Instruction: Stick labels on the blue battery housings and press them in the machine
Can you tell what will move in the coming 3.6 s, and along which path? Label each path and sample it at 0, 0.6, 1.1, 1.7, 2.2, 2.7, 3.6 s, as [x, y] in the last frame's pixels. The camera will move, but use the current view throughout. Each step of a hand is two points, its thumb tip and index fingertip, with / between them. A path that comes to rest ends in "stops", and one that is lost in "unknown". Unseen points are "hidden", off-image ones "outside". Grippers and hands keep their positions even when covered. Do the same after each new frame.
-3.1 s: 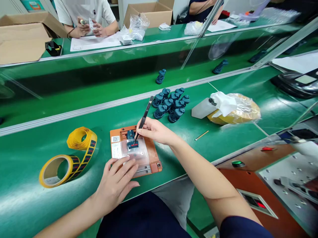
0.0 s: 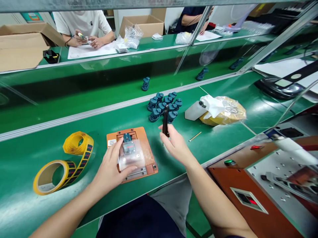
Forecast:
black tweezers: [165, 124] [169, 138] stops
clear hinged jig lid: [131, 156] [139, 196] stops
blue battery housing: [128, 143] [128, 143] [128, 143] [127, 143] [137, 142] [140, 145] [132, 146]
left hand: [133, 163]/[122, 136] [124, 206]/[140, 201] [123, 190]/[132, 180] [114, 166]/[118, 156] [130, 132]/[132, 123] [135, 135]/[138, 125] [135, 129]/[134, 135]
right hand: [160, 132]/[158, 129] [142, 155]/[132, 150] [135, 146]/[126, 145] [124, 156]/[132, 143] [138, 151]/[139, 141] [148, 141]/[146, 152] unknown

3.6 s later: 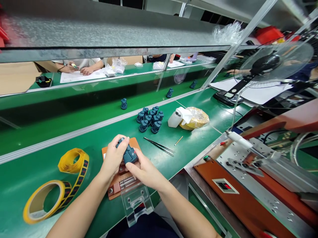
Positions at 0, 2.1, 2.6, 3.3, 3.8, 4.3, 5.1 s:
blue battery housing: [128, 152] [192, 187] [250, 218] outside outside outside outside
left hand: [129, 137]/[129, 143] [189, 170]/[181, 173] unknown

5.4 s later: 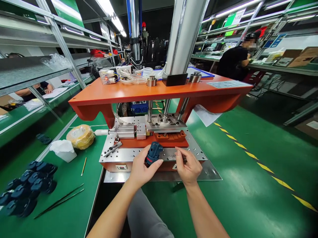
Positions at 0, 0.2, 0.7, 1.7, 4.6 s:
left hand: [161, 160]/[156, 147] [160, 160]/[155, 146] [160, 159]/[154, 147] [161, 159]/[157, 146] outside
right hand: [179, 152]/[176, 149] [179, 152]/[176, 148] [181, 152]/[177, 148] [172, 135]/[169, 127] outside

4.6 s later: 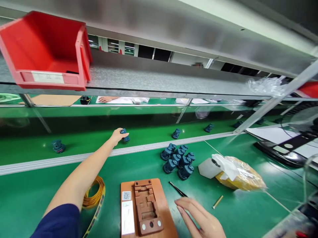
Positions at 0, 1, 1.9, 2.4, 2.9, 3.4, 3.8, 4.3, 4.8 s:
black tweezers: [178, 190] [178, 190] [180, 196] [183, 199] [190, 175] [139, 168] [136, 169] [164, 172] [162, 177]
yellow label roll: [93, 198] [93, 198] [93, 198] [88, 214] [89, 210] [84, 233] [84, 232] [79, 219] [72, 215]
clear hinged jig lid: hidden outside [151, 227] stops
blue battery housing: [125, 136] [146, 200] stops
left hand: [130, 131]/[129, 130] outside outside [97, 183]/[101, 171] [109, 173]/[107, 164] [104, 191]/[98, 189] [106, 191]/[102, 189] [114, 175]/[104, 166] outside
right hand: [182, 208]/[176, 205] [147, 220]/[141, 185] [195, 207]/[192, 202] [196, 209]/[193, 203] [194, 184]/[185, 179] [134, 180]/[133, 172] [129, 181]/[129, 177] [159, 187]/[160, 185] [158, 190]/[159, 188]

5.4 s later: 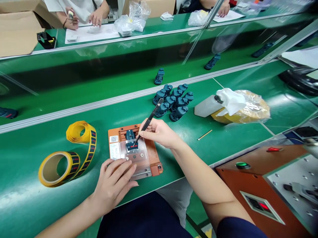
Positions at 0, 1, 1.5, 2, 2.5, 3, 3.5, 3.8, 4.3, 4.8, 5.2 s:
black tweezers: [148, 122] [164, 115] [169, 136] [174, 139] stops
clear hinged jig lid: [136, 157] [136, 157] [146, 203] [143, 196] [141, 199] stops
blue battery housing: [131, 141] [131, 141] [131, 141] [131, 141] [130, 142] [137, 137] [145, 139] [145, 142] [136, 151] [136, 145] [135, 146]
left hand: [132, 177]/[136, 167] [142, 177]/[138, 148] [133, 213]/[146, 216] [127, 198]/[138, 191] [123, 193]/[134, 188] [133, 128]/[135, 118] [141, 136]/[141, 121] [144, 140]/[143, 126] [146, 133]/[140, 139] [143, 132]/[138, 140] [141, 128]/[137, 135]
right hand: [138, 134]/[141, 132] [153, 122]/[156, 120] [170, 142]/[168, 133] [140, 148]/[131, 146] [131, 147]/[132, 134] [138, 156]/[144, 135] [154, 152]/[151, 140] [153, 149]/[147, 151] [147, 149]/[131, 156] unknown

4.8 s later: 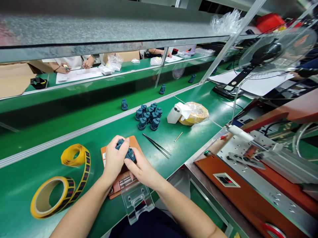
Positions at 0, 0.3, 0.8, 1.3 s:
blue battery housing: [126, 151] [126, 152] [137, 145] [140, 147]
left hand: [129, 138]/[127, 146] [127, 136]/[126, 143] [133, 141]/[133, 134] [145, 151]/[137, 135]

